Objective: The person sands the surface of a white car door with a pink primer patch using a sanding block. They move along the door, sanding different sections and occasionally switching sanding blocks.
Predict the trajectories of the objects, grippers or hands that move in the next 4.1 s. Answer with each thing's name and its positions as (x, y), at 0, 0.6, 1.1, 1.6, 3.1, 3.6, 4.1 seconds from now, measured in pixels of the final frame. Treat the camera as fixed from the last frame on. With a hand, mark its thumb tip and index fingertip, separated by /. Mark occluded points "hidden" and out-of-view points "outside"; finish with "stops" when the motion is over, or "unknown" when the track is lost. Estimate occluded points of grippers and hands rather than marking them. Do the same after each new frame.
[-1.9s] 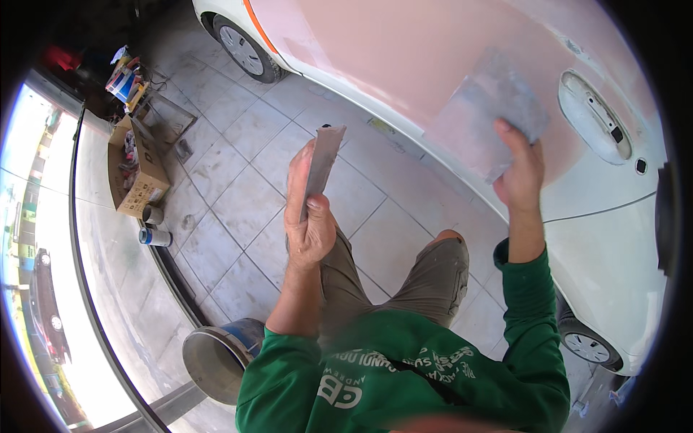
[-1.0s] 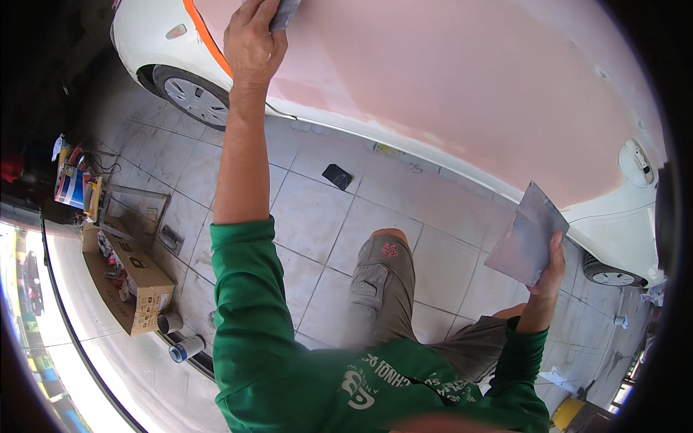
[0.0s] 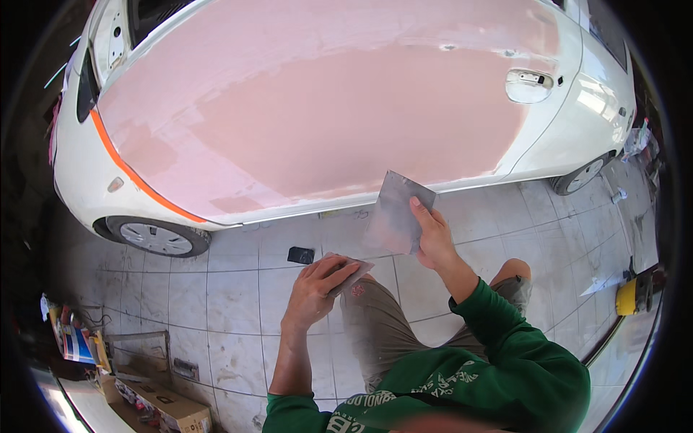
small metal putty spreader: (349, 275) (400, 212) (476, 236) (482, 237) (412, 241) (344, 189) (633, 223)
large metal putty spreader: (401, 213) (486, 231) (497, 227) (519, 202) hidden (503, 101) (616, 93)
left hand: (341, 289)/(355, 265) (402, 227)/(417, 206) (477, 261)/(491, 230) (469, 242)/(492, 230) (421, 272)/(376, 213) (319, 248)/(300, 152) (641, 286)/(630, 204)
right hand: (413, 199)/(400, 205) (493, 233)/(479, 227) (508, 222)/(494, 217) (529, 212)/(517, 202) unknown

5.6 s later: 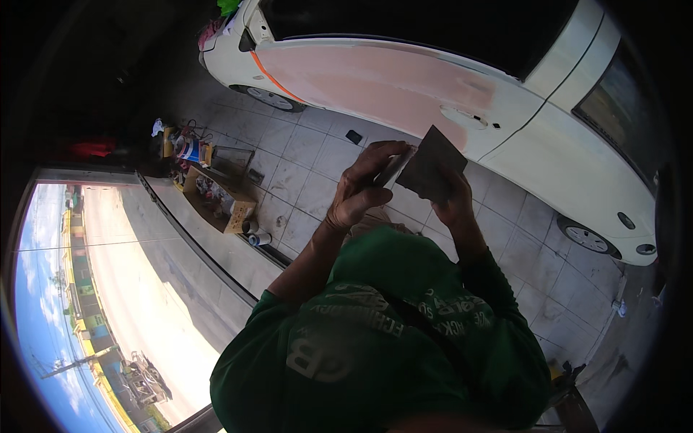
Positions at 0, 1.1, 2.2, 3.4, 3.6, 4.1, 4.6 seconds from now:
small metal putty spreader: (394, 169) (423, 84) (412, 60) (401, 60) (398, 60) (389, 60) (386, 57)
large metal putty spreader: (432, 165) (458, 91) (543, 89) stops
left hand: (384, 196)/(401, 153) (414, 107)/(432, 75) (428, 78)/(425, 55) (412, 79)/(415, 56) (410, 76)/(414, 53) (402, 73)/(409, 55) (399, 72)/(404, 52)
right hand: (442, 176)/(438, 161) (465, 99)/(457, 90) (541, 101)/(553, 86) (551, 92)/(553, 87) (549, 94)/(553, 87) (541, 96)/(551, 85) (554, 88)/(552, 85)

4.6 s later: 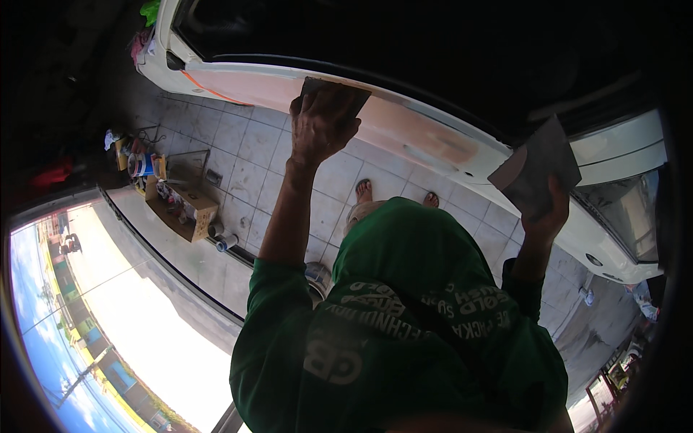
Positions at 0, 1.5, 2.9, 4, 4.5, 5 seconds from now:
small metal putty spreader: (336, 101) (317, 100) (317, 101) (333, 116) (397, 184) (398, 165)
large metal putty spreader: (536, 168) (536, 168) (534, 169) (485, 155) (460, 125) (445, 136)
left hand: (354, 119)/(362, 94) (334, 116)/(340, 93) (326, 110)/(340, 91) (348, 153)/(347, 112) (387, 219)/(405, 184) (404, 192)/(419, 161)
right hand: (553, 180)/(552, 162) (533, 187)/(551, 168) (539, 186)/(551, 167) (476, 179)/(500, 151) (456, 153)/(465, 130) (449, 139)/(444, 118)

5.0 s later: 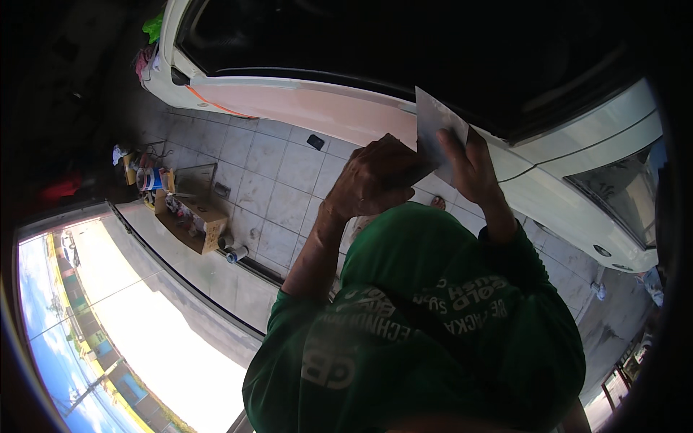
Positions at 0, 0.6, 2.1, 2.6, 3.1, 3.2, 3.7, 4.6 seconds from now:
small metal putty spreader: (397, 163) (335, 104) (378, 134) (367, 145) (307, 101) (309, 100) (379, 155) (307, 102)
large metal putty spreader: (441, 133) (492, 144) (486, 144) (425, 153) (497, 124) (500, 130) (431, 131) (483, 118)
left hand: (404, 190)/(417, 159) (354, 124)/(349, 97) (400, 165)/(397, 124) (384, 182)/(388, 145) (332, 117)/(319, 92) (333, 116)/(320, 91) (367, 190)/(375, 136) (331, 115)/(319, 92)
right hand: (444, 135)/(439, 116) (495, 162)/(507, 136) (481, 164)/(485, 144) (430, 157)/(425, 138) (498, 141)/(509, 118) (501, 147)/(511, 124) (423, 154)/(429, 126) (488, 137)/(491, 115)

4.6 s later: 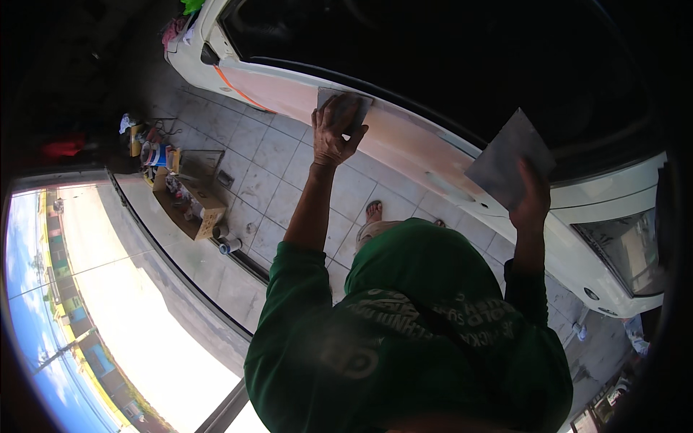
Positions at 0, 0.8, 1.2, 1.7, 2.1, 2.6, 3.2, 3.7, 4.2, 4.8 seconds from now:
small metal putty spreader: (345, 110) (335, 105) (341, 108) (342, 110) (339, 105) (347, 109) (342, 108) (338, 105) (385, 121) (449, 149)
large metal putty spreader: (511, 160) (536, 170) (543, 177) (532, 163) (524, 152) (531, 151) (534, 153) (538, 157) (545, 175) (556, 191)
left hand: (366, 128)/(360, 103) (338, 115)/(334, 95) (346, 116)/(343, 91) (356, 120)/(342, 88) (340, 118)/(340, 87) (350, 123)/(349, 90) (342, 121)/(343, 89) (338, 115)/(340, 88) (387, 131)/(381, 103) (451, 159)/(439, 130)
right hand: (512, 178)/(520, 159) (537, 185)/(545, 169) (556, 179)/(550, 167) (546, 167)/(541, 153) (525, 172)/(533, 149) (527, 179)/(541, 147) (550, 155)/(540, 142) (552, 163)/(545, 150) (558, 184)/(553, 166) (572, 196)/(559, 166)

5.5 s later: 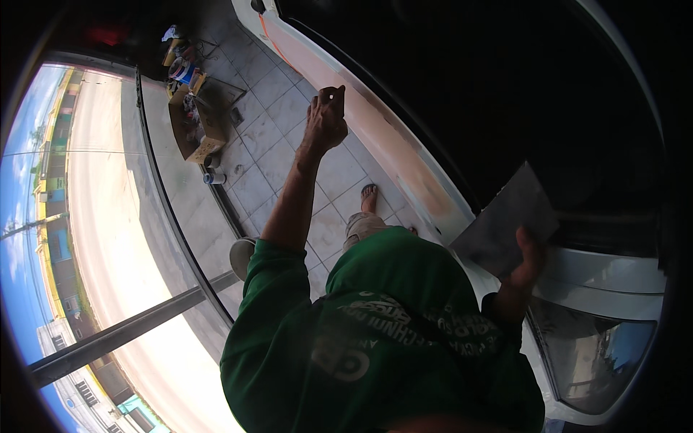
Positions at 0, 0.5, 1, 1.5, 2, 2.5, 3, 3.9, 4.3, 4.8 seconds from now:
small metal putty spreader: (339, 103) (338, 84) (381, 120) (422, 165) (425, 187) (344, 148) (336, 72) (424, 233) (359, 158) (344, 86)
large metal putty spreader: (506, 222) hidden hidden hidden (492, 238) (467, 230) (441, 240) (476, 256) (481, 245) (470, 234)
left hand: (336, 116)/(346, 87) (335, 95)/(345, 67) (380, 129)/(382, 101) (419, 174)/(421, 143) (428, 208)/(449, 181) (342, 156)/(353, 139) (336, 78)/(334, 63) (429, 237)/(444, 218) (363, 166)/(364, 148) (344, 92)/(342, 77)

